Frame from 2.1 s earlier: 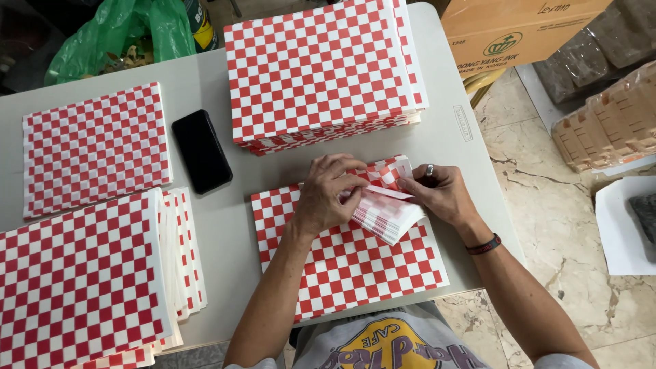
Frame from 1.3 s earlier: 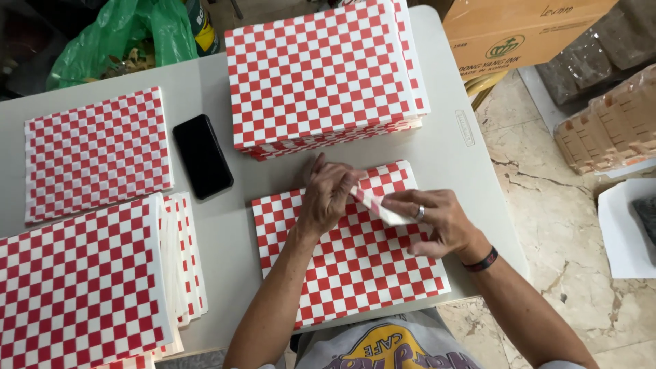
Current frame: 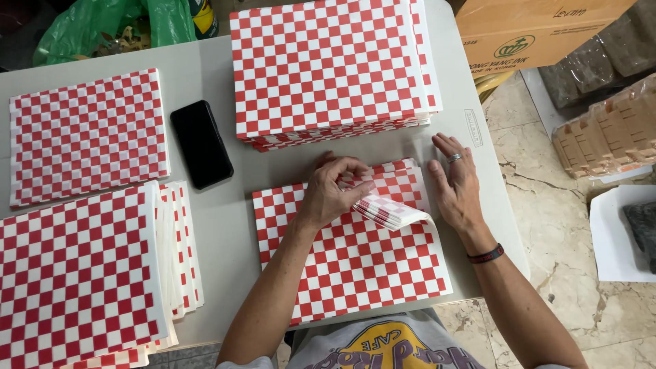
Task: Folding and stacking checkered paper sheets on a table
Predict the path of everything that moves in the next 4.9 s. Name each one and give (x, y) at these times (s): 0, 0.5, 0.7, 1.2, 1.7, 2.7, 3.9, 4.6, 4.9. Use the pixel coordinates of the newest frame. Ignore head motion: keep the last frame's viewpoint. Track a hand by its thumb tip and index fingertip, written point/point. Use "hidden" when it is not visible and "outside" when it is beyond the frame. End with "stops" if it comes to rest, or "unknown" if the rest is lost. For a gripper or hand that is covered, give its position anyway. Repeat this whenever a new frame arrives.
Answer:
left hand: (373, 190)/(368, 173) (364, 182)/(361, 190) (377, 187)/(357, 200) (380, 195)/(372, 174) (363, 182)/(360, 191) (377, 190)/(365, 197) (376, 189)/(372, 172) (375, 189)/(376, 174) (374, 191)/(379, 186)
right hand: (428, 161)/(434, 136) (409, 171)/(427, 138) (406, 172)/(426, 137) (451, 152)/(446, 146) (544, 201)/(511, 213) (410, 164)/(433, 127) (414, 184)/(415, 173) (402, 185)/(406, 188) (397, 193)/(406, 196)

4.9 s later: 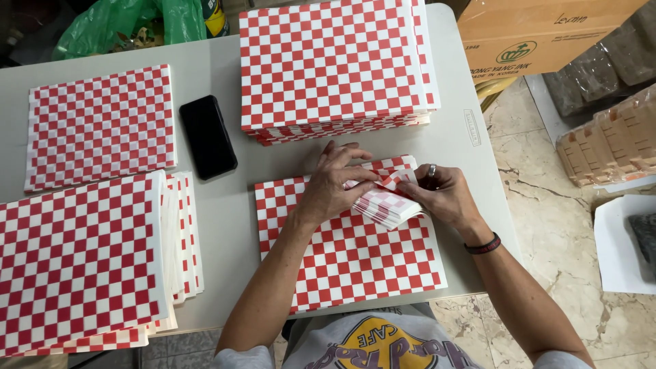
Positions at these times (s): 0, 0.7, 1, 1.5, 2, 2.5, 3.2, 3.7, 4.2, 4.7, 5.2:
left hand: (373, 184)/(377, 178) (373, 182)/(357, 197) (374, 188)/(375, 175) (375, 182)/(363, 204) (375, 190)/(375, 185) (380, 192)/(375, 188) (359, 165)/(367, 190) (373, 184)/(362, 186) (372, 178)/(362, 187) (370, 183)/(368, 178) (372, 181)/(371, 172)
right hand: (395, 186)/(404, 189) (403, 177)/(411, 186) (396, 182)/(407, 190) (408, 179)/(413, 188) (396, 186)/(410, 196) (406, 183)/(411, 191) (418, 164)/(416, 145) (398, 171)/(422, 133) (403, 171)/(427, 130) (418, 169)/(422, 157) (408, 179)/(412, 186)

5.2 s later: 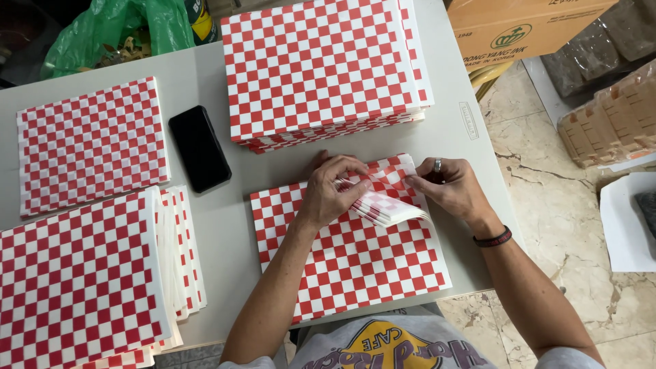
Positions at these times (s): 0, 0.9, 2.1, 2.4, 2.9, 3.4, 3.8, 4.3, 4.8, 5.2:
left hand: (368, 185)/(367, 176) (367, 178)/(358, 195) (370, 187)/(365, 182) (367, 188)/(367, 182) (366, 179)/(351, 196) (368, 189)/(361, 186) (369, 186)/(362, 165) (371, 184)/(358, 188) (367, 176)/(357, 193) (369, 180)/(352, 187)
right hand: (404, 180)/(410, 187) (413, 178)/(409, 145) (429, 171)/(410, 155) (426, 172)/(411, 154) (418, 175)/(408, 155) (410, 181)/(399, 159) (419, 178)/(402, 153) (407, 188)/(395, 166) (419, 179)/(401, 163) (414, 182)/(395, 164)

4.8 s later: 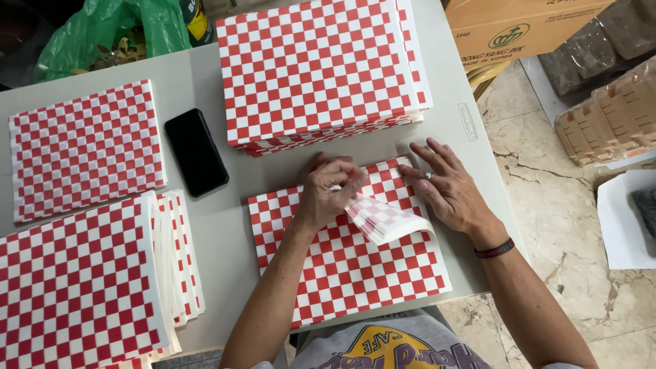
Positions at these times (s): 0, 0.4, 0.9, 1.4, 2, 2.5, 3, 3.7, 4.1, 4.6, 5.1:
batch of red checkered paper sheets: (348, 250) (348, 251) (350, 251) (347, 256) (342, 255) (352, 269) (359, 265) (354, 232) (349, 232) (349, 234) (347, 241)
left hand: (367, 180)/(357, 197) (369, 184)/(352, 191) (369, 180)/(353, 196) (361, 176)/(352, 195) (294, 266)/(259, 240) (248, 276)/(251, 267) (248, 295)/(250, 277) (261, 280)/(251, 256) (259, 278)/(248, 251) (262, 281)/(247, 255) (261, 286)/(250, 260)
right hand: (420, 183)/(401, 166) (415, 187)/(395, 168) (413, 186)/(398, 171) (408, 223)/(410, 191) (412, 210)/(409, 195) (448, 225)/(446, 226) (479, 253)/(476, 241) (455, 227)/(450, 207) (456, 234)/(443, 220) (454, 234)/(454, 211) (450, 236)/(442, 220)

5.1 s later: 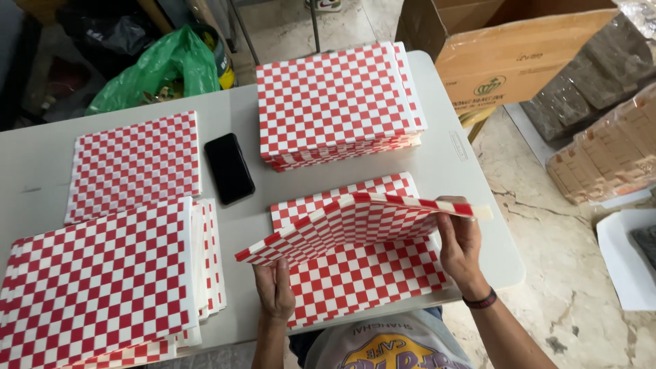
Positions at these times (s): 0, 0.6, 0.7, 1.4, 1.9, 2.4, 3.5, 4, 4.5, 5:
batch of red checkered paper sheets: (359, 222) (352, 68) (348, 70) (342, 87) (343, 92) (342, 91) (338, 99) stops
left hand: (283, 264)/(274, 242) (272, 82)/(261, 71) (276, 75)/(270, 69) (281, 92)/(277, 87) (288, 99)/(270, 82) (333, 146)/(324, 125) (246, 222)/(241, 204) (101, 251)/(78, 239) (21, 262)/(14, 277) (287, 252)/(257, 225)
right hand: (445, 216)/(437, 204) (429, 53)/(430, 39) (419, 51)/(418, 45) (401, 69)/(406, 59) (402, 79)/(405, 73) (403, 79)/(402, 74) (440, 130)/(441, 122) (454, 134)/(451, 132) (464, 132)/(466, 121) (423, 187)/(425, 182)

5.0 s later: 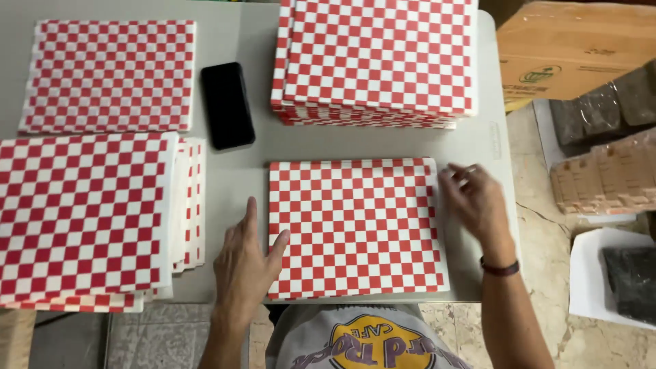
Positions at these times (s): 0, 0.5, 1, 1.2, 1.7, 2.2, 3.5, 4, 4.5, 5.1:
stack of red checkered paper sheets: (356, 228) (357, 232) (363, 236) (363, 238) (369, 242) (359, 238) (360, 242) stops
left hand: (284, 232)/(252, 198) (298, 220)/(281, 210) (294, 228)/(281, 206) (295, 236)/(281, 207) (303, 245)/(297, 222) (286, 227)/(265, 206) (394, 192)/(380, 195) (392, 191)/(383, 182) (392, 190)/(379, 202) (384, 179)/(376, 199)
right hand: (444, 176)/(447, 169) (417, 197)/(435, 194) (419, 198)/(436, 188) (417, 198)/(436, 185) (424, 202)/(442, 187) (427, 200)/(441, 193) (432, 197)/(419, 178) (459, 190)/(443, 167) (439, 193)/(426, 175) (446, 193)/(430, 171)

